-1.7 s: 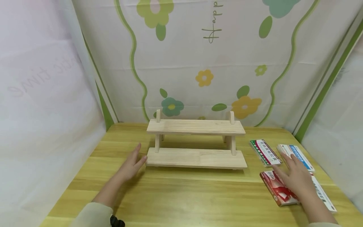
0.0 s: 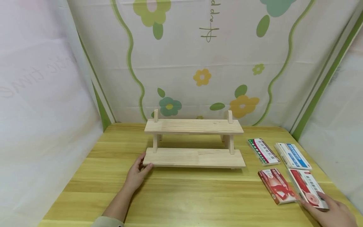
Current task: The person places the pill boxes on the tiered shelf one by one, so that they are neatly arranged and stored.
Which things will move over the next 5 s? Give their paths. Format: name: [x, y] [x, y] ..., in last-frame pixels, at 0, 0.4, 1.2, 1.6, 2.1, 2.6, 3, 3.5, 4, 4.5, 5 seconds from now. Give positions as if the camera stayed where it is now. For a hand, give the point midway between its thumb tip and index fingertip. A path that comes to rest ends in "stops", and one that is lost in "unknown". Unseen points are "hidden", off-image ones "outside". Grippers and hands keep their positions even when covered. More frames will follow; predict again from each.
white pill box with red stripe: [308, 188] [309, 188] [289, 152] [257, 134] [225, 127] [201, 124] [187, 125] [177, 125] [174, 125] stops
right hand: [316, 203] [321, 201] [302, 161] [269, 141] [236, 134] [211, 130] [196, 129] [186, 129] [185, 128] [186, 126] [187, 125]

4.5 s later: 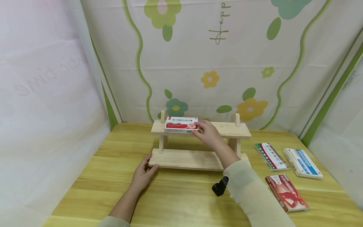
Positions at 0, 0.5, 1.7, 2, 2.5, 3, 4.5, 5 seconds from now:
red pill box: [286, 192] [286, 192] [286, 192] [286, 192] [286, 192] [286, 192] [287, 193] [284, 181]
right hand: [193, 128] [193, 127] [227, 138] [242, 147] [266, 160] [281, 177] [287, 196] [286, 183]

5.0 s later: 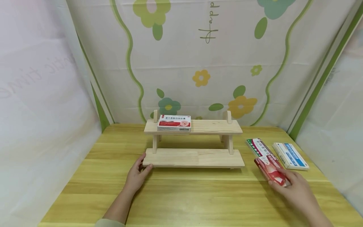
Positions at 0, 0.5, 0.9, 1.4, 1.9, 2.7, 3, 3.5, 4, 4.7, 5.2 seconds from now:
red pill box: [272, 171] [261, 151] [248, 140] [226, 130] [213, 127] stops
right hand: [276, 175] [266, 158] [251, 145] [228, 135] [216, 132] [218, 130] [221, 128] [221, 127] [222, 126] [241, 129] [259, 139]

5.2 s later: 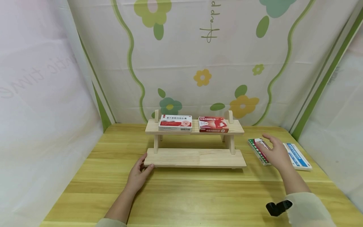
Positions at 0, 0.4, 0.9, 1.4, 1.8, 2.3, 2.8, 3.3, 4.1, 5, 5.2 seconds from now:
white, green and magenta pill box: [260, 150] [260, 150] [264, 151] [264, 151] [264, 151] [265, 150] [271, 141] [265, 127] [221, 123] [181, 148] [177, 152]
right hand: [261, 139] [269, 148] [270, 156] [270, 159] [270, 159] [273, 158] [279, 149] [276, 137] [234, 132] [194, 153] [190, 156]

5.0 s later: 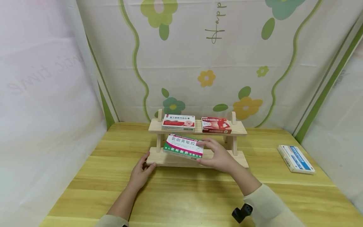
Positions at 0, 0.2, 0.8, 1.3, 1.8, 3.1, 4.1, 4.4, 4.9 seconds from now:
white, green and magenta pill box: [184, 148] [180, 151] [176, 156] stops
right hand: [196, 153] [193, 156] [188, 160] [188, 160] [191, 157] [240, 150] [294, 155] [300, 158] [303, 164]

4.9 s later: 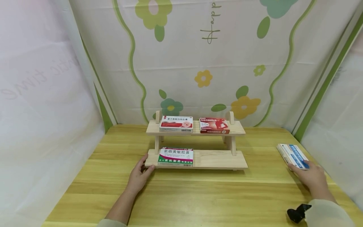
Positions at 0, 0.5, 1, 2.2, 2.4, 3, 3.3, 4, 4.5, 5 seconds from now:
white and blue pill box: [294, 157] [294, 157] [293, 154] [271, 129] [264, 129] [240, 134] [227, 143] [215, 157] [214, 161] [214, 161]
right hand: [302, 163] [302, 164] [302, 161] [282, 140] [276, 139] [254, 144] [241, 150] [228, 163] [226, 168] [227, 168]

